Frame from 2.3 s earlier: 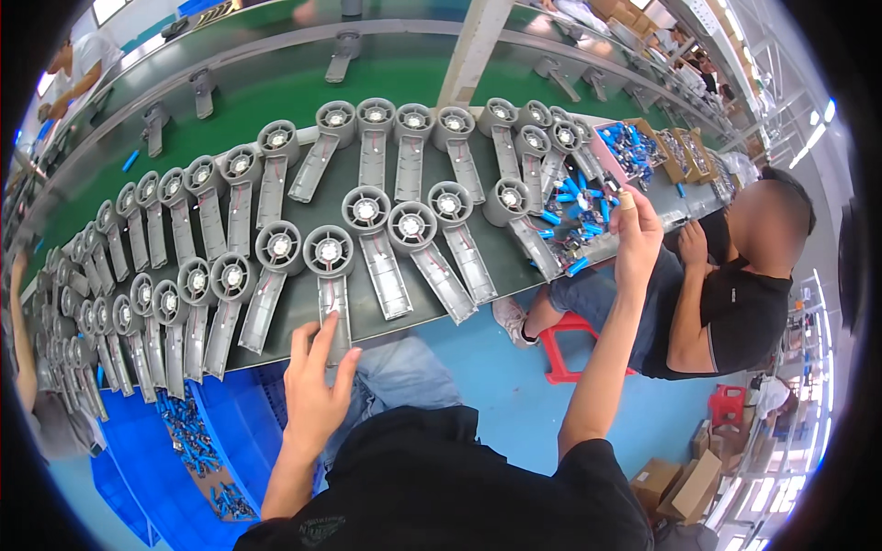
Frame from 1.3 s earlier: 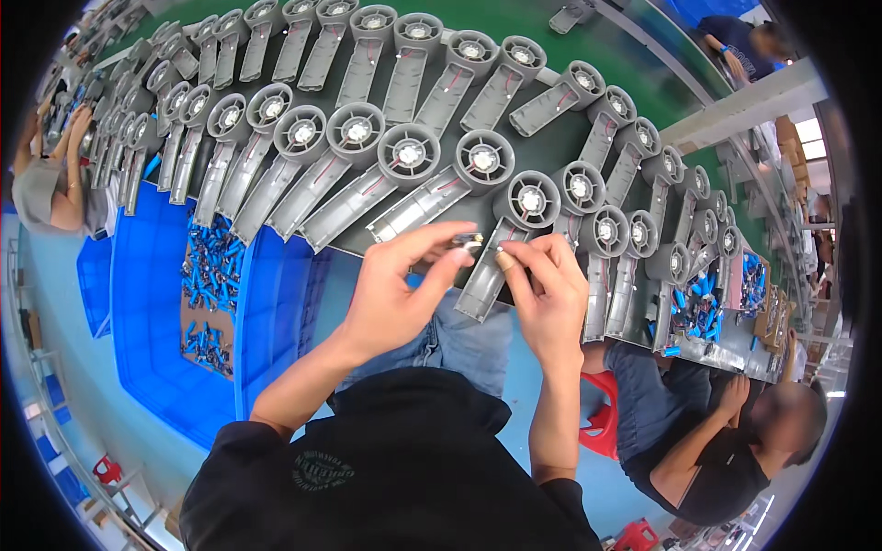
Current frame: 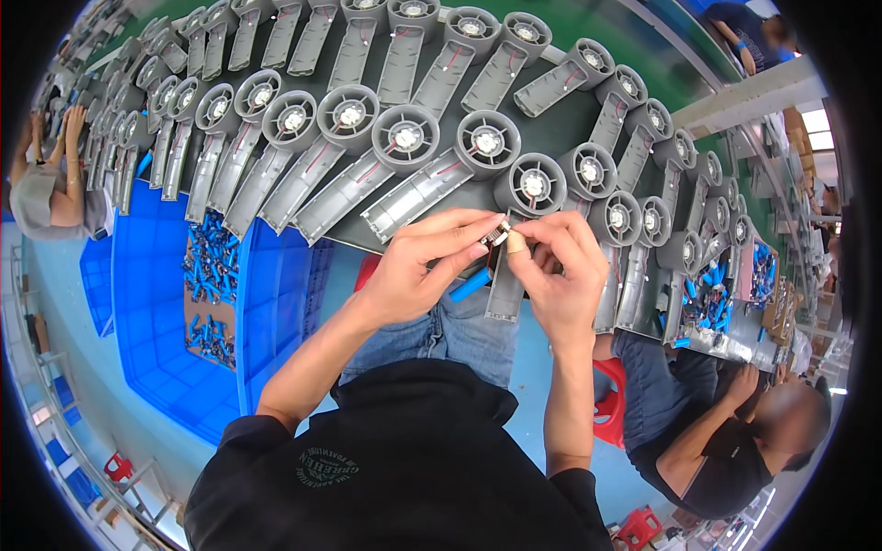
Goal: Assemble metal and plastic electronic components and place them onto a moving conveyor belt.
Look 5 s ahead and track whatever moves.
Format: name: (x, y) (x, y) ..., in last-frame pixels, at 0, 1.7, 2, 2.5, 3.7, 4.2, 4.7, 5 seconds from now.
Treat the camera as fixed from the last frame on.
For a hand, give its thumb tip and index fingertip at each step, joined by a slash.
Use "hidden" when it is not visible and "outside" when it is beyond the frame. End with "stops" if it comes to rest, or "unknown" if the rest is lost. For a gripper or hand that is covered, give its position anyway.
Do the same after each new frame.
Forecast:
gray plastic fan housing: (524, 220) (518, 222) (549, 223) outside outside stops
gray plastic fan housing: hidden hidden outside outside (471, 200) (500, 209) (527, 223) (527, 223)
blue battery with wired circuit board: (477, 273) (473, 265) (539, 226) hidden outside stops
blue battery with wired circuit board: hidden hidden hidden hidden (689, 291) (736, 297) (683, 278) (465, 238)
left hand: (474, 252)/(499, 220) (469, 239)/(493, 214) (519, 214)/(548, 202) outside (419, 292)/(436, 244) (484, 296)/(495, 255) (592, 319)/(607, 273) (462, 242)/(480, 201)
right hand: (511, 239)/(519, 228) (513, 247)/(528, 246) (552, 289)/(541, 311) (567, 0)/(574, 26) (690, 307)/(693, 298) (724, 310)/(727, 307) (690, 283)/(681, 264) (555, 297)/(565, 267)

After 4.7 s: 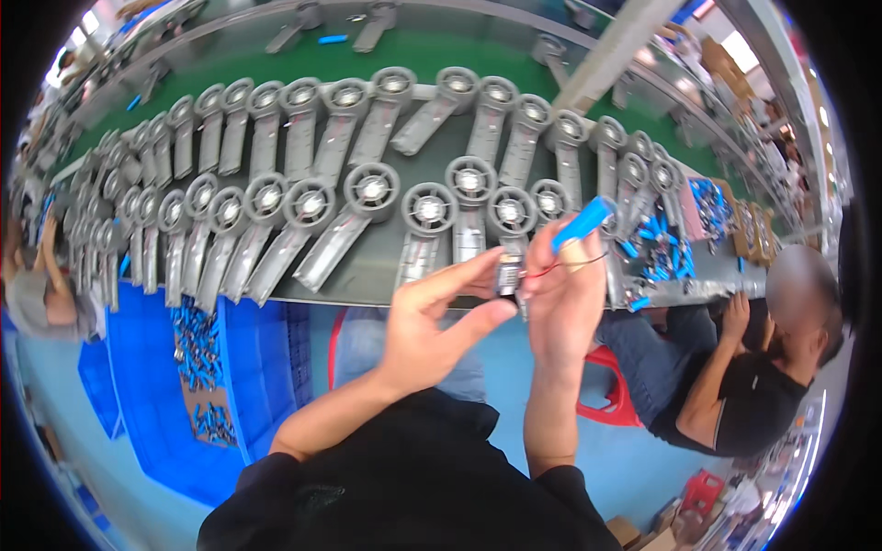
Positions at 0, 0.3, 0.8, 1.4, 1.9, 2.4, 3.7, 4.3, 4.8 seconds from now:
blue battery with wired circuit board: (568, 237) (363, 269) (395, 262) (396, 286) (379, 273) (376, 267) (400, 284) stops
left hand: (492, 304)/(494, 260) (353, 272)/(362, 238) (403, 274)/(403, 263) (387, 273)/(394, 247) (392, 268)/(404, 248) (389, 261)/(393, 244) (391, 271)/(408, 240) (395, 277)/(404, 243) (396, 281)/(409, 247)
right hand: (574, 238)/(563, 225) (466, 298)/(461, 269) (428, 272)/(424, 255) (418, 259)/(415, 248) (419, 263)/(418, 251) (421, 259)/(420, 246) (421, 255)/(423, 247) stops

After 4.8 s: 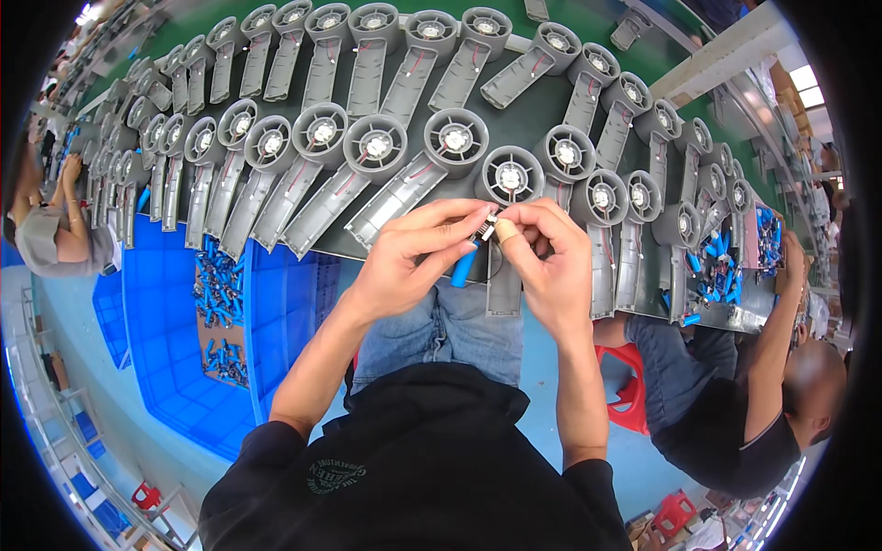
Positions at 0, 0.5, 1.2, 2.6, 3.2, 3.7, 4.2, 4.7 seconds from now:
gray plastic fan housing: (509, 220) (509, 219) (504, 217) (477, 12) outside outside stops
gray plastic fan housing: hidden hidden hidden hidden (194, 8) (186, 18) outside (455, 209)
blue battery with wired circuit board: (469, 256) (469, 260) (469, 259) outside outside stops
left hand: (465, 248)/(489, 213) (465, 248)/(491, 212) (455, 238)/(486, 210) outside outside (170, 42)/(170, 45) (119, 29)/(123, 10) (413, 295)/(426, 276)
right hand: (500, 230)/(503, 222) (505, 233)/(510, 223) (500, 227)/(507, 217) (530, 119)/(532, 165) outside (583, 32)/(592, 47) (722, 270)/(724, 272) (714, 262)/(722, 258)

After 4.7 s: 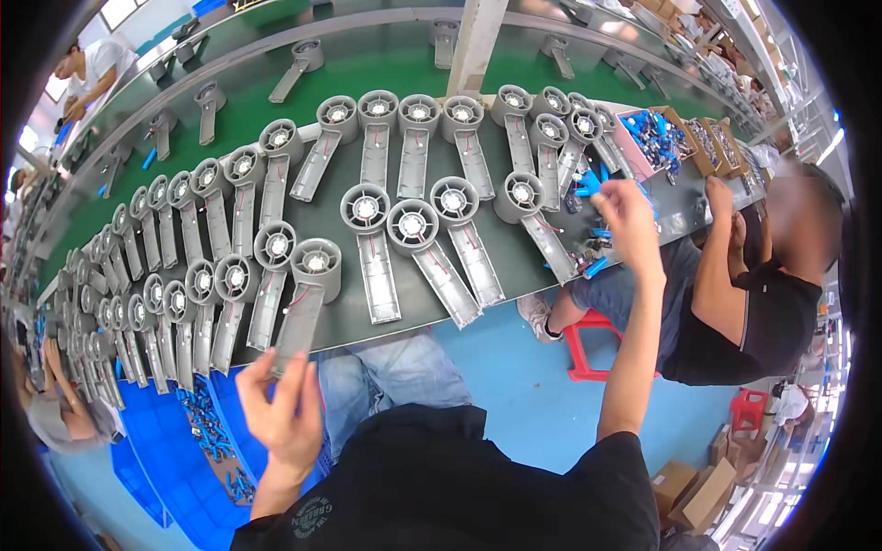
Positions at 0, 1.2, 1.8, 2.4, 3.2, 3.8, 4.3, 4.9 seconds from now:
gray plastic fan housing: (307, 296) (336, 288) (333, 289) (331, 287) (327, 288) (326, 290) (303, 261) (284, 73)
blue battery with wired circuit board: (590, 187) (278, 354) (323, 326) (329, 312) (330, 335) (332, 335) (308, 245) (210, 116)
left hand: (305, 372)/(299, 355) (279, 328)/(284, 298) (322, 317)/(317, 303) (320, 317)/(308, 284) (318, 318)/(313, 284) (317, 317)/(320, 285) (295, 262)/(310, 231) (217, 77)/(218, 83)
right hand: (597, 201)/(605, 192) (362, 310)/(358, 299) (335, 302)/(328, 291) (339, 299)/(338, 290) (337, 294)/(334, 285) (337, 298)/(334, 288) (378, 306)/(381, 317) (292, 84)/(310, 92)

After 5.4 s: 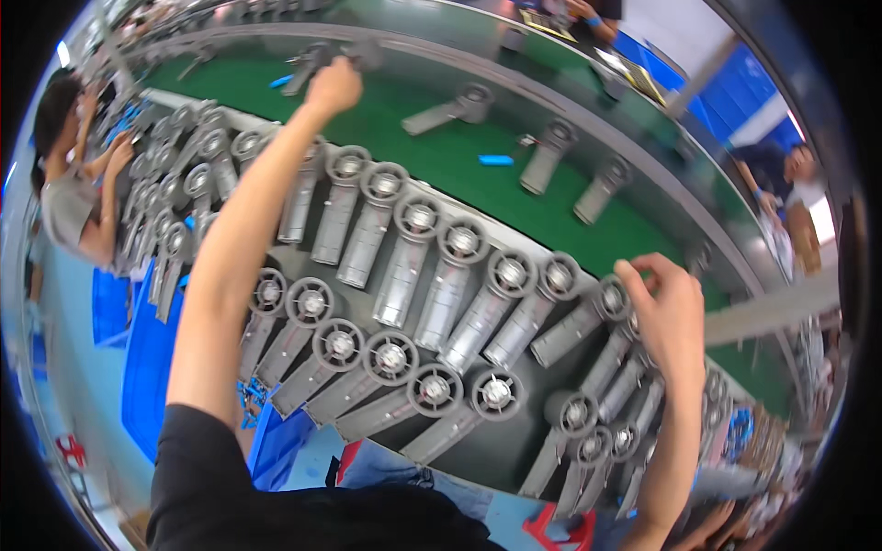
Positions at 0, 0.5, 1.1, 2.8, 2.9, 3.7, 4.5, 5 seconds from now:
gray plastic fan housing: (353, 61) (455, 430) (496, 436) (524, 485) (524, 485) (501, 454) (497, 458) (498, 463)
blue battery with wired circuit board: hidden (641, 507) (636, 501) (597, 528) (575, 529) (472, 468) (471, 455) (459, 473)
left hand: (353, 73)/(341, 69) (417, 486)/(439, 439) (488, 473)/(498, 437) (521, 521)/(552, 516) (527, 526)/(559, 523) (490, 457)/(491, 451) (467, 456)/(481, 435) (462, 462)/(486, 446)
right hand: (626, 268)/(637, 273) (661, 495)/(663, 492) (628, 505)/(643, 496) (658, 504)/(631, 500) (633, 505)/(604, 499) (496, 462)/(509, 450) (492, 449)/(499, 444) (492, 452)/(498, 446)

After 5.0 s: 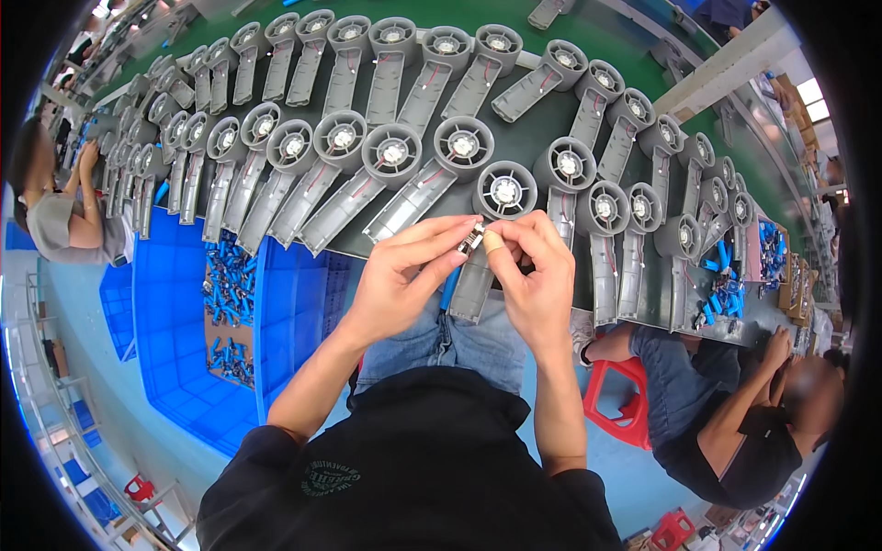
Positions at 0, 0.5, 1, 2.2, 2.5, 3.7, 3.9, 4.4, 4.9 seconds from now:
gray plastic fan housing: (492, 230) (490, 230) (490, 234) outside outside stops
gray plastic fan housing: hidden hidden hidden (221, 1) (236, 0) (468, 235) (486, 216) (498, 215) (510, 208)
blue battery with wired circuit board: (456, 273) (457, 273) (454, 271) outside stops
blue battery with wired circuit board: hidden hidden hidden hidden hidden (728, 254) (769, 256) (785, 265) (588, 261)
left hand: (457, 258)/(475, 224) (451, 251)/(475, 222) (451, 245)/(476, 219) outside (219, 29)/(211, 19) (445, 302)/(459, 264) (472, 295)/(478, 254) (476, 282)/(477, 255) (520, 243)/(532, 202)
right hand: (489, 240)/(493, 229) (491, 237)/(497, 229) (487, 240)/(498, 227) outside/(444, 8) outside/(487, 7) (732, 260)/(736, 264) (765, 262)/(759, 256) (785, 280)/(775, 263) (596, 282)/(582, 254)

